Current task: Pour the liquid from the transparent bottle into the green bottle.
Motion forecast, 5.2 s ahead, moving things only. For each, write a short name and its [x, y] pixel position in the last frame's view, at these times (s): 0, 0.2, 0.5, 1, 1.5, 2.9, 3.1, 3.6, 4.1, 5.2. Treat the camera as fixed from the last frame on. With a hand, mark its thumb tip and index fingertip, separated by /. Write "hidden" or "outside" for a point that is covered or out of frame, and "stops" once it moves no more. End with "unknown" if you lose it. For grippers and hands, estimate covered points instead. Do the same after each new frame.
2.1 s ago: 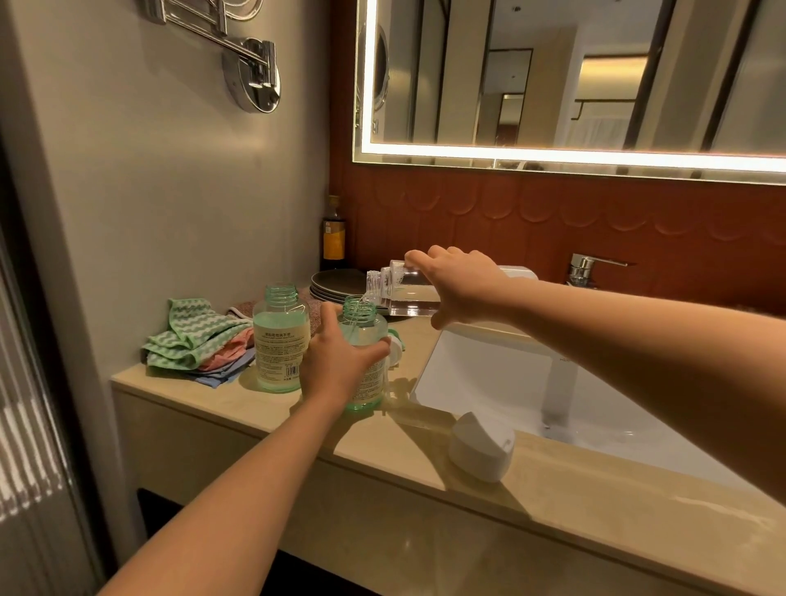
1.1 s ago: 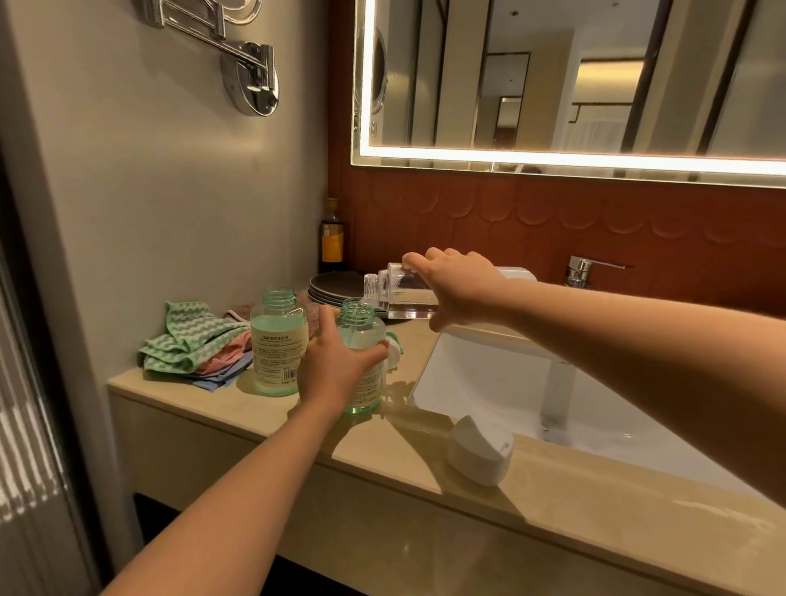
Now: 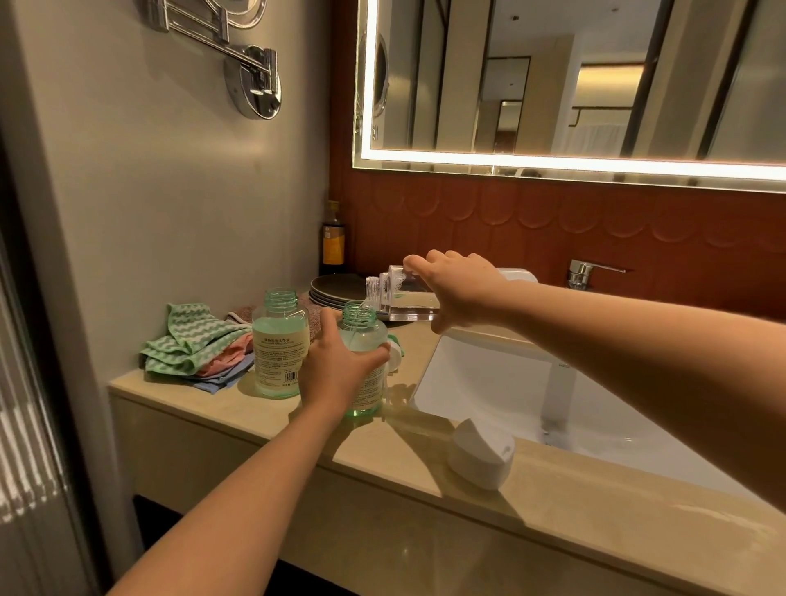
tall transparent bottle: [450, 294] [449, 293] [449, 292] [441, 318] [444, 328] [441, 338] [452, 331] [451, 333] [461, 321] [462, 308]
green soap bottle: [362, 361] [362, 361] [362, 361] [362, 359] [358, 342] [353, 312] stops
green soap bottle: [281, 348] [281, 348] [281, 348] [281, 348] [281, 348] [355, 376] [363, 370] stops
green and white pump head: hidden hidden hidden hidden hidden [275, 363] [259, 387] stops
left hand: [386, 343]/[340, 317] [386, 344]/[341, 317] [386, 344]/[340, 317] [386, 342]/[341, 316] [386, 323]/[335, 287] [382, 381]/[331, 335] [389, 377]/[342, 334] stops
right hand: [426, 322]/[402, 258] [426, 324]/[402, 258] [427, 321]/[401, 258] [412, 335]/[412, 270] [413, 314]/[445, 281] [399, 337]/[420, 291] [411, 334]/[424, 281] [419, 354]/[421, 285] [428, 344]/[416, 276] [432, 335]/[413, 267]

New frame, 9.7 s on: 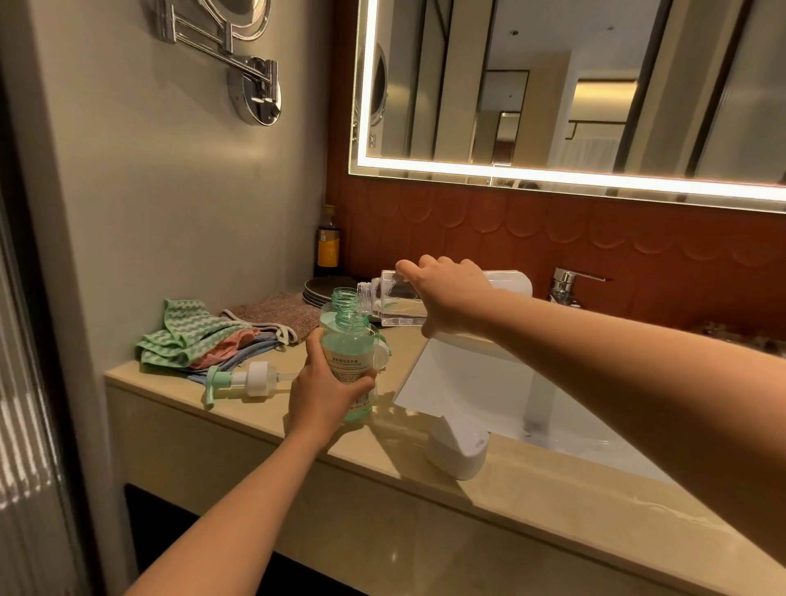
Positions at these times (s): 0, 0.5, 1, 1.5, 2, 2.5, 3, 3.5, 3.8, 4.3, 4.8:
tall transparent bottle: [443, 299] [444, 297] [443, 296] [443, 293] [443, 292] [442, 289] [440, 286] [438, 279] [438, 275] [434, 261] [429, 251]
right hand: [417, 325]/[396, 265] [417, 324]/[395, 262] [416, 324]/[394, 263] [415, 324]/[392, 260] [415, 322]/[391, 258] [416, 320]/[390, 259] [414, 318]/[386, 257] [417, 309]/[385, 253] [413, 302]/[384, 251] [404, 288]/[375, 243] [397, 276]/[369, 236]

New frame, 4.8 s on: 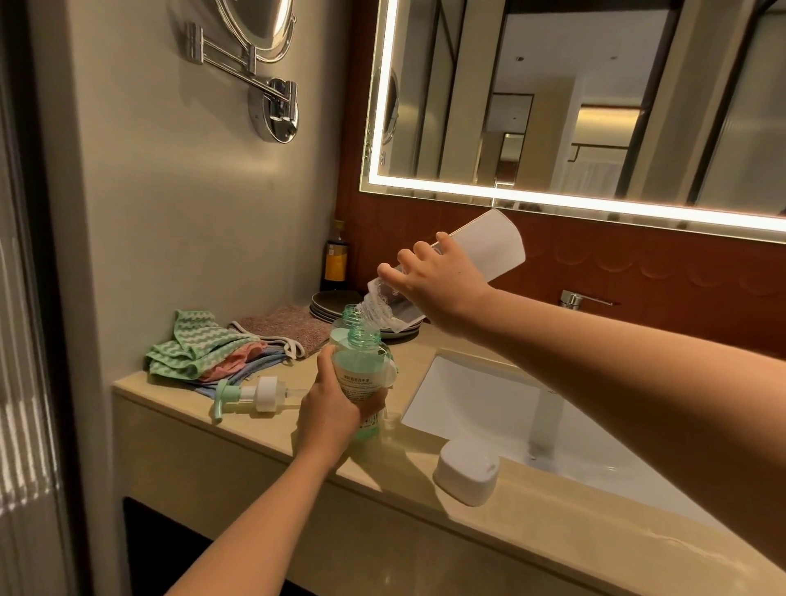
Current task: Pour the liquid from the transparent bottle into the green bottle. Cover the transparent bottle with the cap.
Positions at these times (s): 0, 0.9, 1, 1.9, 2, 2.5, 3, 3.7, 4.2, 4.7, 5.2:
tall transparent bottle: [445, 273] [550, 407] [575, 423] [590, 440] [590, 435] [590, 435] [590, 435] [587, 435] [585, 438] [575, 437] [578, 439]
white bottle cap: [467, 472] [467, 472] [467, 472] [467, 472] [467, 472] [467, 472] [456, 440] [629, 319] [616, 336] [603, 342] [606, 342]
left hand: [388, 386]/[336, 344] [379, 379]/[327, 346] [381, 381]/[332, 354] [461, 444]/[438, 420] [458, 438]/[435, 412] [430, 426]/[414, 412] [404, 420]/[394, 411] [648, 429]/[553, 349] [637, 430]/[569, 362] [620, 426]/[556, 363] [634, 430]/[560, 362]
right hand: [411, 296]/[384, 255] [503, 379]/[547, 343] [530, 393]/[579, 360] [556, 420]/[619, 372] [577, 410]/[638, 379] [451, 471]/[482, 421] [432, 445]/[471, 403] [607, 326]/[622, 307] [604, 340]/[600, 305] [587, 345]/[593, 318] [591, 329]/[585, 288]

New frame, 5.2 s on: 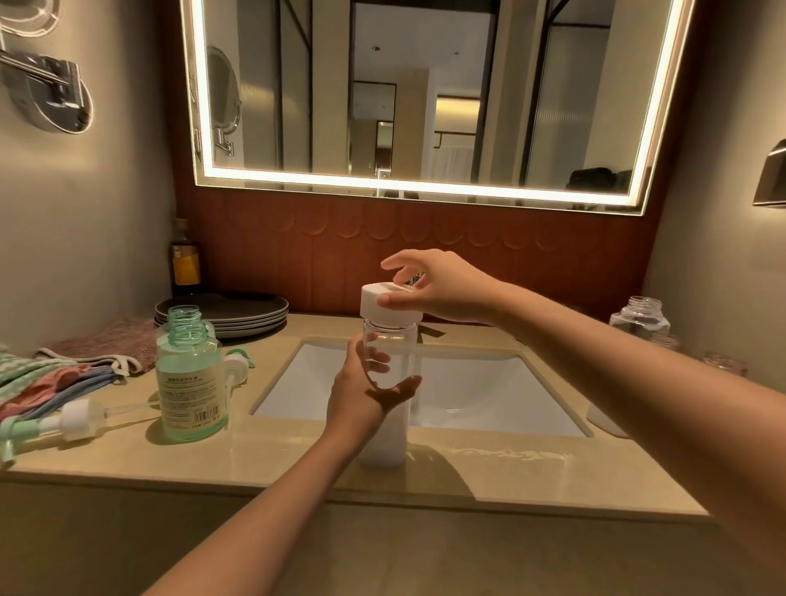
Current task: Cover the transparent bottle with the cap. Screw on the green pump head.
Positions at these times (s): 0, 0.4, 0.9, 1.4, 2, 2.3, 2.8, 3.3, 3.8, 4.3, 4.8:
tall transparent bottle: [387, 388] [387, 389] [387, 388] [389, 387] [387, 388] [387, 389] [387, 389] [391, 385] [362, 371] [293, 315] [274, 310]
white bottle cap: [389, 304] [391, 304] [390, 304] [389, 306] [387, 308] [389, 309] [387, 309] [399, 310] [365, 299] [301, 260] [275, 262]
left hand: [422, 371]/[376, 327] [422, 372]/[377, 328] [422, 367]/[375, 329] [422, 372]/[375, 327] [422, 372]/[376, 328] [421, 370]/[374, 327] [420, 369]/[375, 327] [389, 422]/[344, 350] [234, 382]/[158, 348] [208, 379]/[155, 342] [206, 378]/[158, 336]
right hand: [372, 294]/[376, 260] [368, 298]/[377, 265] [360, 283]/[384, 237] [365, 301]/[372, 255] [353, 302]/[387, 298] [378, 310]/[365, 280] [344, 296]/[396, 299] [404, 291]/[412, 277] [342, 397]/[361, 359] [265, 332]/[298, 310] [251, 328]/[281, 307]

